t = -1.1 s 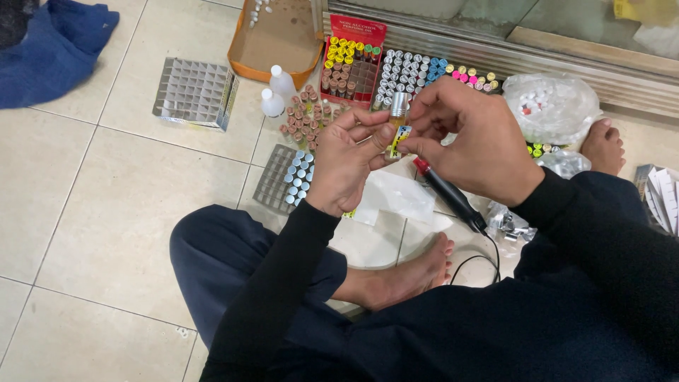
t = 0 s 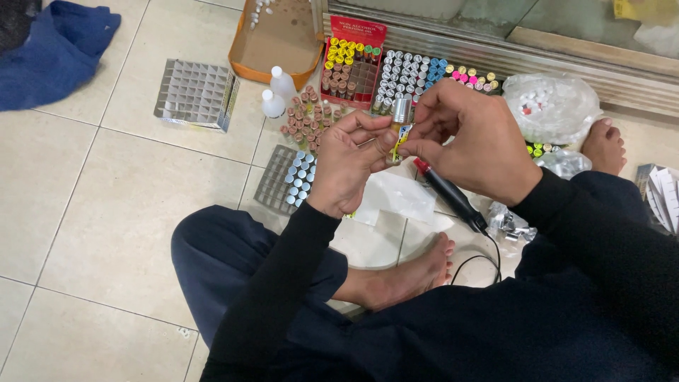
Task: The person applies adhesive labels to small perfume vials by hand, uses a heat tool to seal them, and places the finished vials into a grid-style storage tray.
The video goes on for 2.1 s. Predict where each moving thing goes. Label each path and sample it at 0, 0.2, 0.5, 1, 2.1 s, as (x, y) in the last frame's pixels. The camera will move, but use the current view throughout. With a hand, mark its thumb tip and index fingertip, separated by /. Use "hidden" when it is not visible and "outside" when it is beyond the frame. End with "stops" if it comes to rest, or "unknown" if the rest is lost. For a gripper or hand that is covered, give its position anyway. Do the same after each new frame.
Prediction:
small perfume vial with silver cap and yellow label: (399, 129) (399, 129) (395, 130) (397, 134) (405, 143)
left hand: (396, 134)/(386, 131) (396, 135)/(387, 125) (394, 135)/(383, 128) (398, 148)/(383, 131) (405, 168)/(396, 144)
right hand: (400, 151)/(420, 121) (403, 145)/(414, 137) (399, 146)/(401, 134) (399, 152)/(406, 135) (408, 151)/(403, 128)

